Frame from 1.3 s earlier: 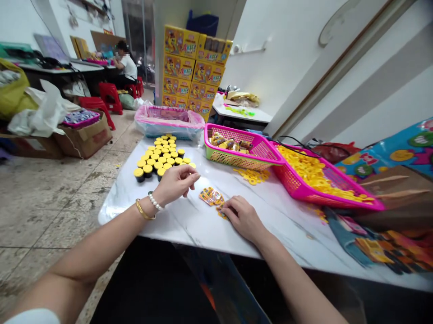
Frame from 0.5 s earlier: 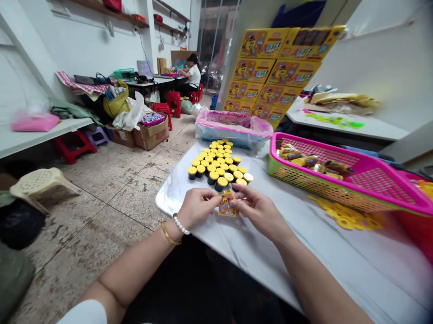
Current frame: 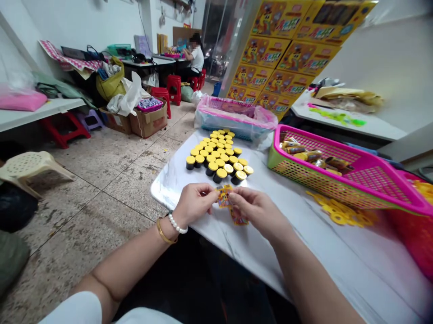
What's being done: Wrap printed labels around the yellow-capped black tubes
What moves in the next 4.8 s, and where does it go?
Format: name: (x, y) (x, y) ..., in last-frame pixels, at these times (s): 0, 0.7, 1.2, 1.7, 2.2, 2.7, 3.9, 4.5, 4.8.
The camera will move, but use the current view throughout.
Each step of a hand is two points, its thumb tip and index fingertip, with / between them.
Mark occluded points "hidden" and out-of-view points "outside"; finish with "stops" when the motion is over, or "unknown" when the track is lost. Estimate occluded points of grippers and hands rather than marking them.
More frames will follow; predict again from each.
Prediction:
yellow printed label sleeve: (225, 194) (227, 194) (222, 193) (222, 194) (221, 186) (220, 190) (224, 192) (236, 197) (227, 193)
yellow-capped black tube: (239, 178) (239, 178) (239, 178) (243, 181) (242, 184) (237, 187) (237, 191) (246, 200) (235, 193)
left hand: (220, 191)/(217, 200) (217, 192)/(222, 200) (223, 197)/(219, 200) (219, 192)/(219, 194) (214, 186)/(216, 185) (218, 187)/(217, 189) (223, 187)/(222, 192) (226, 186)/(219, 185) (234, 189)/(227, 192)
right hand: (229, 190)/(230, 197) (235, 186)/(236, 208) (224, 195)/(226, 213) (236, 180)/(242, 180) (248, 183)/(245, 176) (237, 188)/(241, 180) (232, 192)/(230, 187) (253, 189)/(244, 196) (239, 192)/(234, 186)

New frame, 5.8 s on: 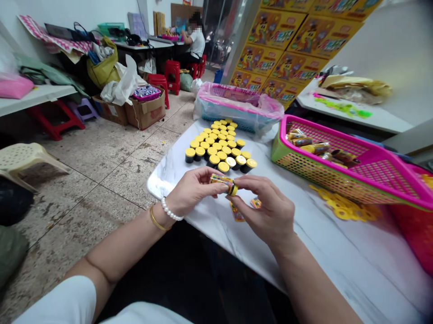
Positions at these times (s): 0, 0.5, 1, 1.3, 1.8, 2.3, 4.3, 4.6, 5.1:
yellow printed label sleeve: (237, 213) (237, 213) (237, 213) (237, 213) (237, 213) (237, 213) (237, 213) (238, 208) (221, 175)
left hand: (235, 188)/(228, 180) (239, 177)/(231, 180) (233, 170)/(222, 185) (234, 172)/(225, 192) (234, 174)/(225, 188) (231, 180)/(223, 180) (234, 184)/(229, 190) (236, 189)/(228, 194) (215, 159)/(208, 172)

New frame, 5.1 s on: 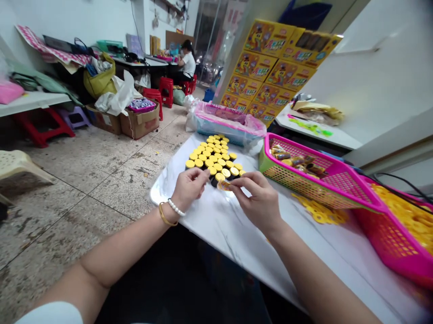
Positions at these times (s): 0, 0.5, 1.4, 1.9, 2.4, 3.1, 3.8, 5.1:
yellow printed label sleeve: (224, 185) (218, 185) (220, 181) (214, 184) (215, 185) (222, 186) (228, 183) (228, 194)
yellow-capped black tube: (242, 174) (242, 174) (232, 183) (228, 187) (228, 188) (224, 188) (228, 186) (229, 194)
left hand: (217, 171)/(209, 182) (222, 185)/(216, 188) (212, 178)/(214, 179) (211, 177)/(211, 179) (211, 178)/(212, 180) (237, 189)/(228, 187) (236, 187)/(230, 183) (238, 179)/(228, 191)
right hand: (232, 185)/(230, 187) (225, 185)/(223, 184) (237, 184)/(232, 178) (228, 189)/(229, 182) (227, 191)/(231, 184) (228, 192)/(226, 181) (233, 193)/(235, 181) (235, 197)/(238, 192)

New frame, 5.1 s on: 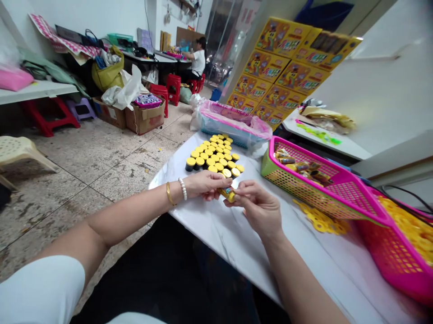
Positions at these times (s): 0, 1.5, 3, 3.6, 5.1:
yellow printed label sleeve: (227, 192) (232, 183) hidden hidden hidden
yellow-capped black tube: (229, 193) (232, 186) (307, 161) hidden hidden
yellow printed label sleeve: hidden hidden (266, 221) (264, 212) (232, 189)
left hand: (239, 179)/(228, 190) (243, 182)/(235, 182) (245, 190)/(236, 195) (247, 188)/(232, 196) (234, 182)/(228, 186)
right hand: (234, 196)/(238, 192) (236, 179)/(231, 190) (296, 184)/(297, 177) (265, 210)/(264, 211) (239, 184)/(233, 193)

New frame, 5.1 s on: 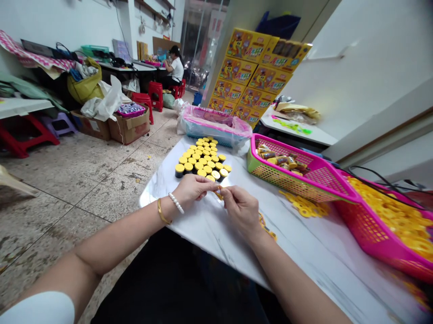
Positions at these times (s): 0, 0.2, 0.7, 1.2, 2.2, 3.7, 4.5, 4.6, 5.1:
yellow printed label sleeve: (220, 193) (221, 188) (221, 185) (225, 182) (219, 186) (223, 189) stops
yellow-capped black tube: (223, 175) (223, 175) (227, 178) (230, 191) (232, 190) (235, 190) (234, 192) (238, 192) (238, 192)
left hand: (222, 184)/(218, 189) (219, 187)/(215, 189) (224, 184)/(213, 187) (224, 184)/(215, 189) (213, 179)/(216, 182) (218, 181)/(219, 185) (217, 182)/(218, 184) (218, 182)/(219, 185) (222, 185)/(221, 188)
right hand: (227, 186)/(223, 195) (233, 176)/(229, 172) (227, 179)/(229, 174) (229, 191)/(230, 191) (229, 189)/(235, 189) (238, 185)/(241, 187) (232, 190)/(239, 190) stops

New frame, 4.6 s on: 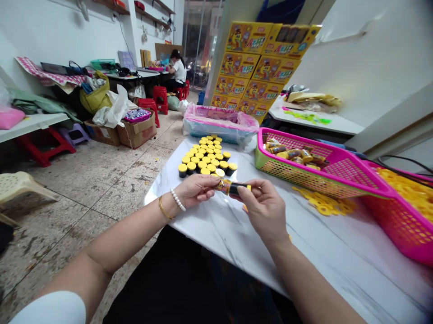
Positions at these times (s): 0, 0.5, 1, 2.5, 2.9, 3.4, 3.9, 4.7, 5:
yellow-capped black tube: (239, 189) (240, 189) (232, 186) (229, 192) (228, 191) (223, 189) (225, 190) (226, 190) (228, 192)
left hand: (221, 181)/(222, 183) (224, 183)/(224, 186) (220, 176)/(219, 179) (231, 185)/(226, 187) (230, 185)/(227, 192) (231, 191)/(227, 188) (230, 191)/(227, 189) (229, 195)/(226, 190) (232, 196)/(229, 191)
right hand: (237, 185)/(245, 186) (236, 187)/(243, 186) (232, 191)/(239, 180) (226, 197)/(232, 186) (226, 198)/(231, 188) (228, 196)/(227, 190) (225, 195)/(229, 191) (226, 197)/(231, 190) (226, 199)/(232, 194)

